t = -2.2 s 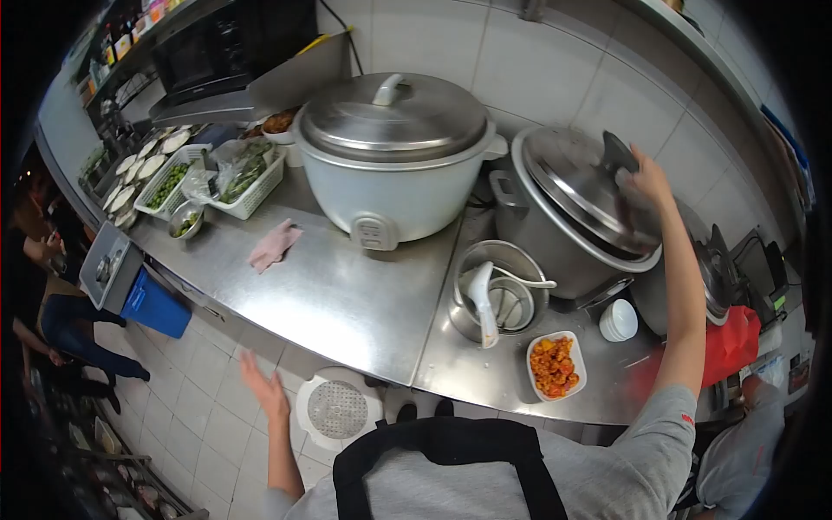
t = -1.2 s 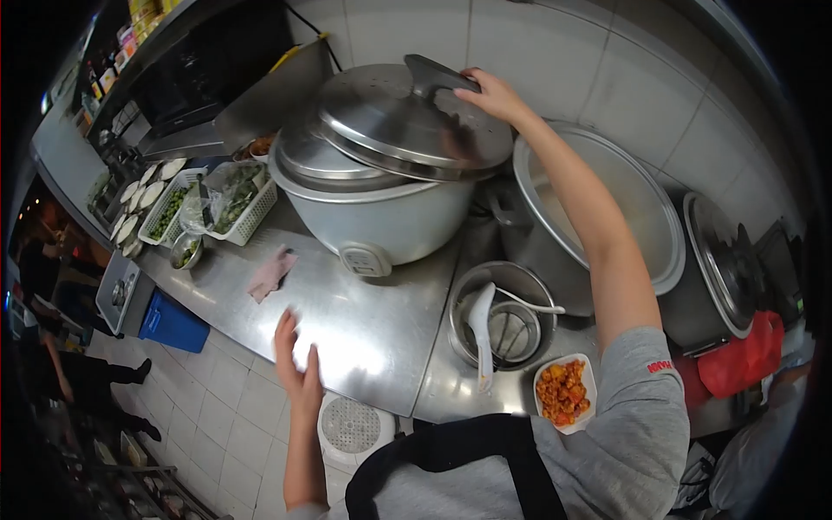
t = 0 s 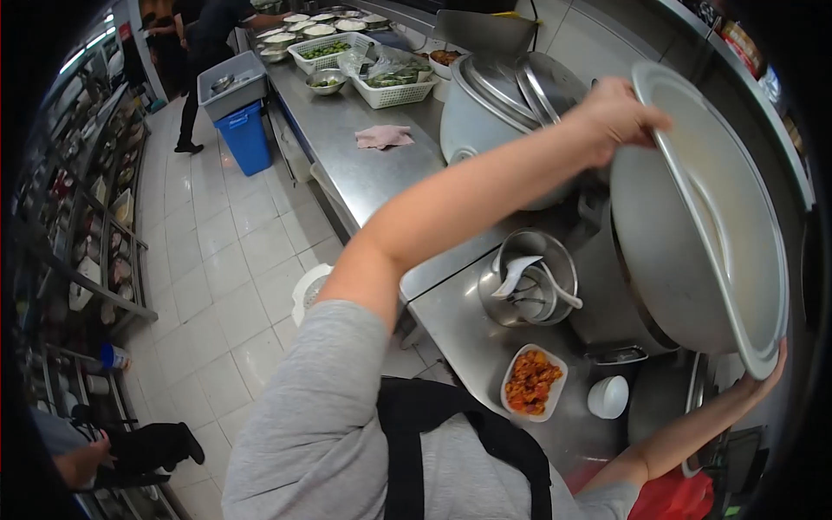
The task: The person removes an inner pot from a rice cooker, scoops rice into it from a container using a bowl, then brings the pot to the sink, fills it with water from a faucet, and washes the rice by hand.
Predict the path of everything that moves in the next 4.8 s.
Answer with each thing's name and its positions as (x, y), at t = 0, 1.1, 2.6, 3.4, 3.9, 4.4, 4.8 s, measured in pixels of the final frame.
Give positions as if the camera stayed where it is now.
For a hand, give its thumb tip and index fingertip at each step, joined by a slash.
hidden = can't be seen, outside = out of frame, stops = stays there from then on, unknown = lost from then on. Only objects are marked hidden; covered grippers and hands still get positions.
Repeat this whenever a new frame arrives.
large metal inner pot: (702, 221) (370, 195) (345, 120) stops
left hand: (668, 120)/(660, 108) (281, 161)/(289, 147) (161, 162)/(161, 163) (175, 97)/(177, 97) (207, 75)/(215, 75) (247, 3)/outside outside
right hand: (780, 337)/(774, 325) (456, 263)/(479, 244) (212, 84)/(219, 77) (201, 92)/(209, 82) (198, 94)/(207, 88) stops

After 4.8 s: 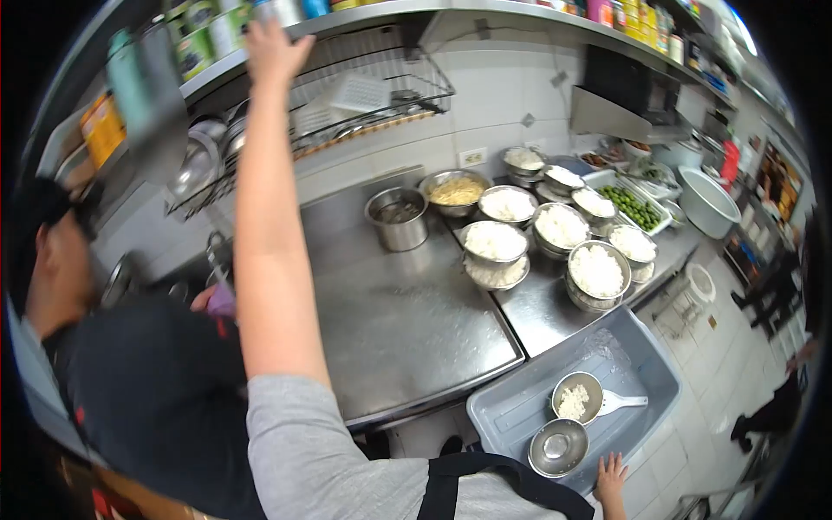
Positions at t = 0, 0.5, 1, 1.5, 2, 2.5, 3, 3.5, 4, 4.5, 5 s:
small steel scooping bowl: hidden hidden hidden (631, 364) (713, 460) (731, 479) (772, 312) (772, 300) (755, 244) (722, 206) (713, 201)
white plastic stool: (697, 286) (697, 286) (697, 286) (697, 286) (697, 286) (697, 286) (697, 286) (697, 286) (697, 286) (692, 286) (681, 299)
left hand: (312, 32)/(275, 10) (313, 9)/outside (284, 12)/outside (637, 358)/(632, 352) (718, 447)/(719, 425) (761, 377)/(761, 375) (670, 371)/(661, 368) (730, 279)/(727, 274) (719, 323)/(713, 325) (734, 250)/(730, 245) (728, 205)/(727, 201)
right hand: (596, 476)/(601, 455) (592, 481)/(599, 466) (590, 490)/(605, 466) outside (719, 466)/(719, 453) (736, 477)/(730, 490) (775, 315)/(769, 319) (775, 301)/(769, 306) (759, 241)/(755, 246) (727, 204)/(724, 209) (729, 205)/(727, 207)

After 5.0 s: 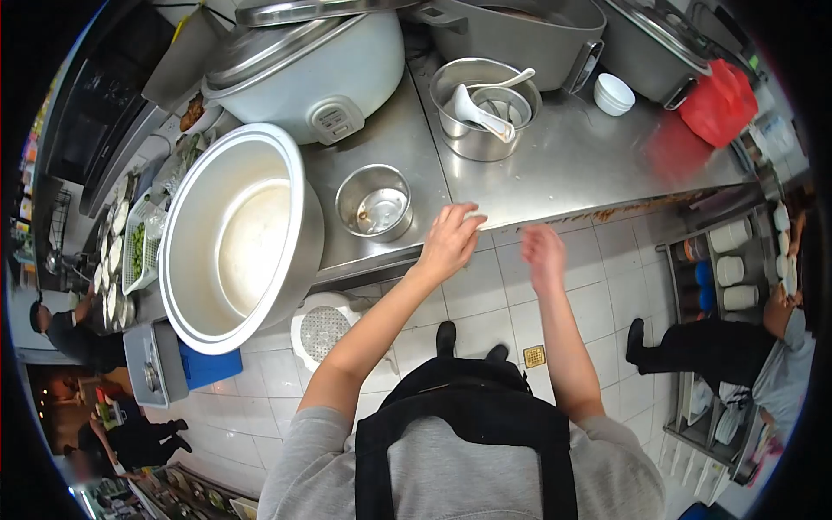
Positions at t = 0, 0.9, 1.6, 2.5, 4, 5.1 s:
small steel scooping bowl: (374, 203) (374, 203) (374, 203) (374, 203) (476, 271) (534, 253)
blue plastic bin lid: hidden hidden (541, 273) (553, 279) (589, 222) (589, 222)
left hand: (476, 232)/(482, 216) (507, 218)/(486, 172) (524, 267)/(516, 238) (517, 308)/(510, 309) (447, 299)/(444, 295) (447, 221)/(423, 187)
right hand: (533, 224)/(521, 225) (524, 200)/(515, 202) (574, 311)/(557, 314) (610, 285)/(603, 288) (521, 268)/(507, 233) (536, 258)/(544, 238)

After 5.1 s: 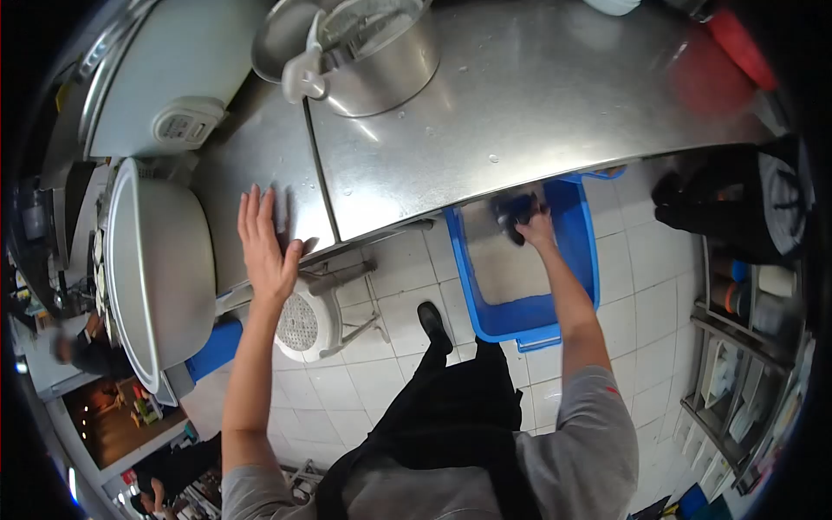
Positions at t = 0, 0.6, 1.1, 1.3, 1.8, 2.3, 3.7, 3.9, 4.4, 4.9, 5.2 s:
large metal inner pot: (156, 273) (156, 273) (156, 273) (156, 273) (151, 271) (168, 277) (178, 279) (179, 281) (176, 281) (167, 284) (167, 281)
small steel scooping bowl: (516, 214) (504, 272) (535, 277) (536, 265) (517, 328) (107, 269) (510, 222) (497, 265) (519, 253) (525, 312) (112, 309)
left hand: (306, 233)/(270, 187) (315, 233)/(280, 184) (307, 245)/(267, 192) (281, 304)/(232, 255) (161, 377)/(145, 364) (184, 393)/(166, 378) (198, 385)/(160, 349) (199, 386)/(158, 349) (192, 397)/(161, 350) (193, 396)/(161, 373) (188, 405)/(161, 380)
right hand: (520, 221)/(531, 193) (518, 270)/(513, 249) (545, 290)/(548, 273) (546, 284)/(552, 264) (542, 340)/(546, 303) (102, 331)/(58, 290) (517, 236)/(512, 209) (504, 274)/(496, 248) (533, 271)/(533, 257) (549, 331)/(550, 296) (148, 430)/(137, 314)

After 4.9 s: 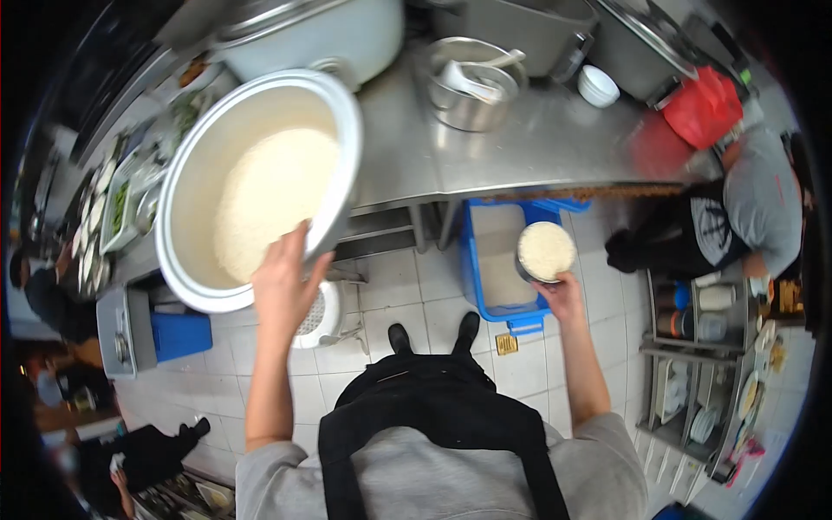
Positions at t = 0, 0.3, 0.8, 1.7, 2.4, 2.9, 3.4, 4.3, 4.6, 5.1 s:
large metal inner pot: (260, 190) (253, 192) (252, 193) (289, 185) (291, 185) (261, 190) (248, 195) (284, 179) (275, 188) (292, 180)
small steel scooping bowl: (545, 252) (458, 111) (250, 151) (504, 230) (505, 262) (536, 254) (274, 105) (530, 247) (498, 233) (494, 281)
left hand: (326, 252)/(305, 218) (316, 258)/(293, 229) (320, 257)/(297, 228) (329, 245)/(283, 218) (341, 233)/(301, 205) (324, 250)/(297, 207) (317, 263)/(291, 226) (332, 248)/(307, 209) (309, 257)/(263, 233) (344, 239)/(294, 215)
right hand: (557, 269)/(552, 256) (490, 153)/(488, 120) (287, 166)/(251, 124) (503, 242)/(505, 221) (519, 272)/(518, 265) (547, 271)/(545, 257) (318, 145)/(291, 78) (538, 253)/(548, 246) (501, 241)/(498, 221) (510, 276)/(507, 266)

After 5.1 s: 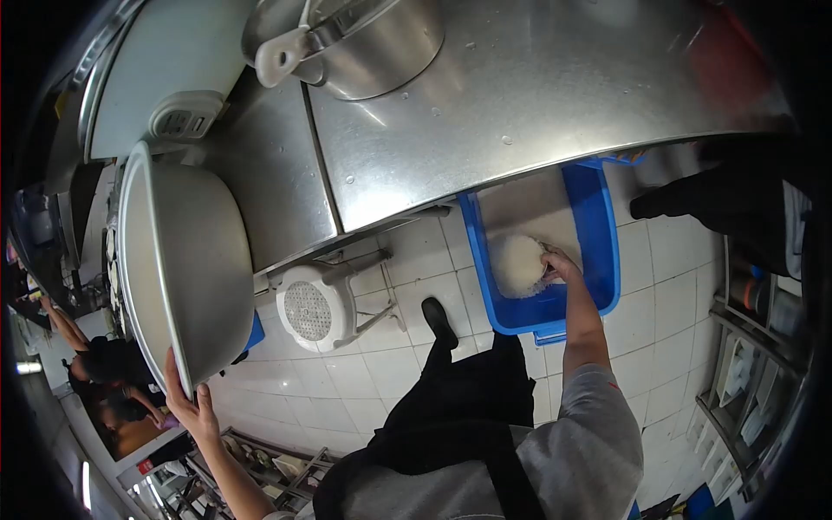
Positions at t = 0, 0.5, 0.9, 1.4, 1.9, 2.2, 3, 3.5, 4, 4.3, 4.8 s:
large metal inner pot: (182, 270) (133, 333) (126, 360) (127, 363) (140, 319) (176, 273) (187, 273) (133, 338) (129, 365) (129, 368) (133, 350)
small steel scooping bowl: (520, 264) (544, 274) (181, 326) (81, 337) (432, 287) (542, 213) (518, 254) (544, 269) (69, 339) (79, 354) (231, 302)
left hand: (203, 379)/(171, 346) (197, 388)/(155, 359) (195, 404)/(157, 374) (193, 405)/(157, 375) (198, 384)/(160, 356) (201, 377)/(168, 342) (198, 378)/(167, 341) (197, 389)/(149, 359) (192, 408)/(156, 379) (195, 413)/(159, 383) (201, 399)/(158, 366)
right hand: (540, 259)/(538, 239) (556, 304)/(561, 276) (221, 429)/(222, 320) (113, 336)/(68, 346) (476, 331)/(484, 253) (549, 217)/(569, 195) (540, 255)/(536, 244) (559, 298)/(562, 269) (88, 409)/(53, 334) (106, 349)/(67, 368) (272, 402)/(349, 284)

